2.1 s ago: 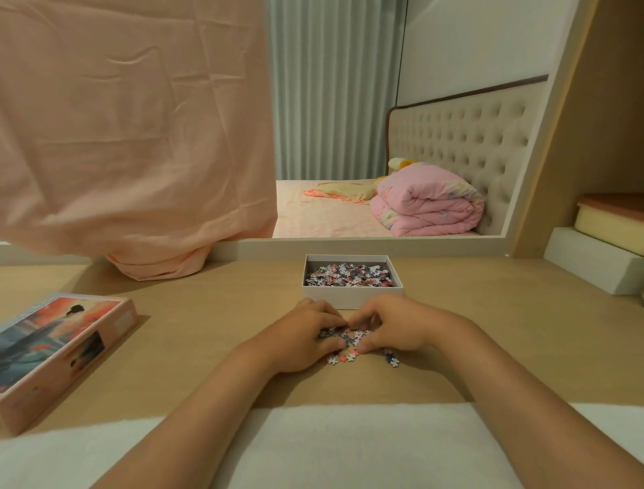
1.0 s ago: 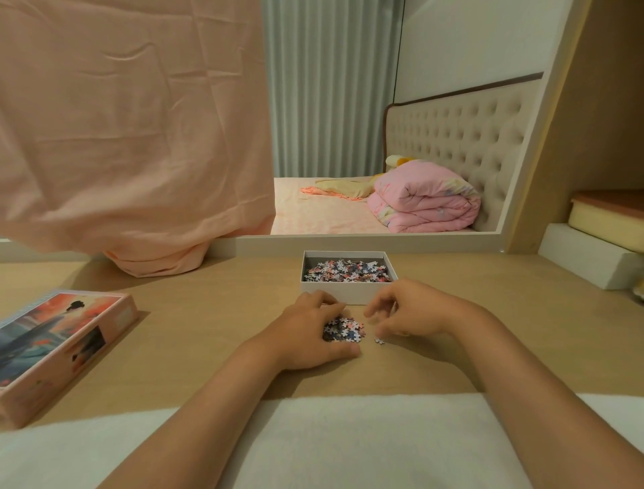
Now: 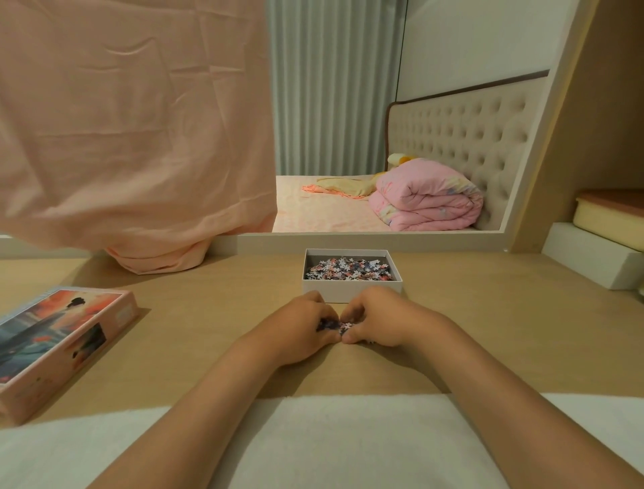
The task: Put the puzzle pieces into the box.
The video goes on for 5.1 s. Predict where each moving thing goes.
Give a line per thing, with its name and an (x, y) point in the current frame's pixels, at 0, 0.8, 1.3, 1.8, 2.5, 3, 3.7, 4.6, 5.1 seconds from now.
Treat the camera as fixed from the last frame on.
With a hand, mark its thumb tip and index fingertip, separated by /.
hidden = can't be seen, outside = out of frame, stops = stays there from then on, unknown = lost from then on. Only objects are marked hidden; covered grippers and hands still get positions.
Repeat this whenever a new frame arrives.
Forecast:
pile of loose puzzle pieces: (339, 327) (339, 328) (336, 325) (338, 263) (338, 265) (331, 324) (328, 325) (339, 268) (347, 273)
left hand: (343, 333)/(342, 318) (333, 342)/(329, 312) (333, 326)/(338, 319) (337, 276)/(336, 272) (332, 270)/(334, 258) (319, 317)/(319, 303) (329, 332)/(329, 321) (330, 265)/(335, 271) (319, 341)/(322, 326)
right hand: (339, 340)/(338, 320) (354, 340)/(356, 309) (337, 337)/(342, 326) (336, 281)/(338, 271) (344, 271)/(339, 271) (334, 321)/(322, 309) (329, 334)/(328, 327) (346, 264)/(335, 261) (337, 339)/(321, 324)

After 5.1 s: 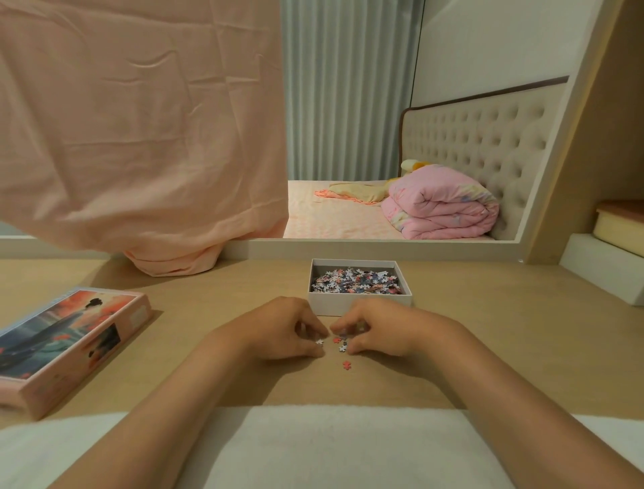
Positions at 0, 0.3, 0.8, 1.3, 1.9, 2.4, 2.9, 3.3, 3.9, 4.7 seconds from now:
left hand: (326, 349)/(329, 334) (326, 351)/(327, 342) (322, 329)/(326, 329) (326, 306)/(334, 309) (335, 345)/(334, 342) (341, 276)/(344, 274) (352, 360)/(349, 352) (353, 357)/(350, 348) (345, 276)/(341, 264) (222, 285)/(200, 246)
right hand: (344, 348)/(329, 332) (341, 346)/(338, 341) (338, 348)/(338, 344) (345, 337)/(339, 334) (371, 272)/(366, 270) (350, 347)/(348, 342) (361, 350)/(356, 343) (368, 293)/(371, 292) (378, 280)/(382, 270) (254, 288)/(260, 255)

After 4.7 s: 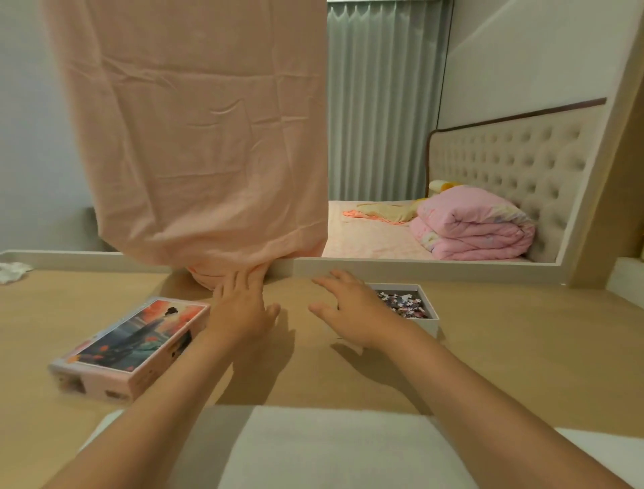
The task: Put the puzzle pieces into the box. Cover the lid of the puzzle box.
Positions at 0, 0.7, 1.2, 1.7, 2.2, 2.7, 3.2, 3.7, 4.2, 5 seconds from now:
pink illustrated puzzle box lid: (136, 343) (244, 317) (266, 292) (370, 274) (385, 288) (387, 293) (383, 295) (382, 306) (383, 314) (372, 284)
left hand: (279, 299)/(259, 264) (286, 325)/(290, 305) (267, 315)/(233, 277) (360, 288)/(341, 256) (367, 296)/(356, 272) (366, 318)/(356, 274) (376, 274)/(370, 258) (385, 285)/(368, 277) (388, 305)/(373, 279) (359, 289)/(342, 265)
right hand: (311, 302)/(313, 273) (283, 334)/(285, 293) (289, 307)/(291, 275) (407, 284)/(408, 258) (426, 299)/(421, 278) (416, 328)/(421, 284) (409, 285)/(411, 265) (403, 287)/(406, 270) (401, 307)/(410, 289) (402, 294)/(409, 271)

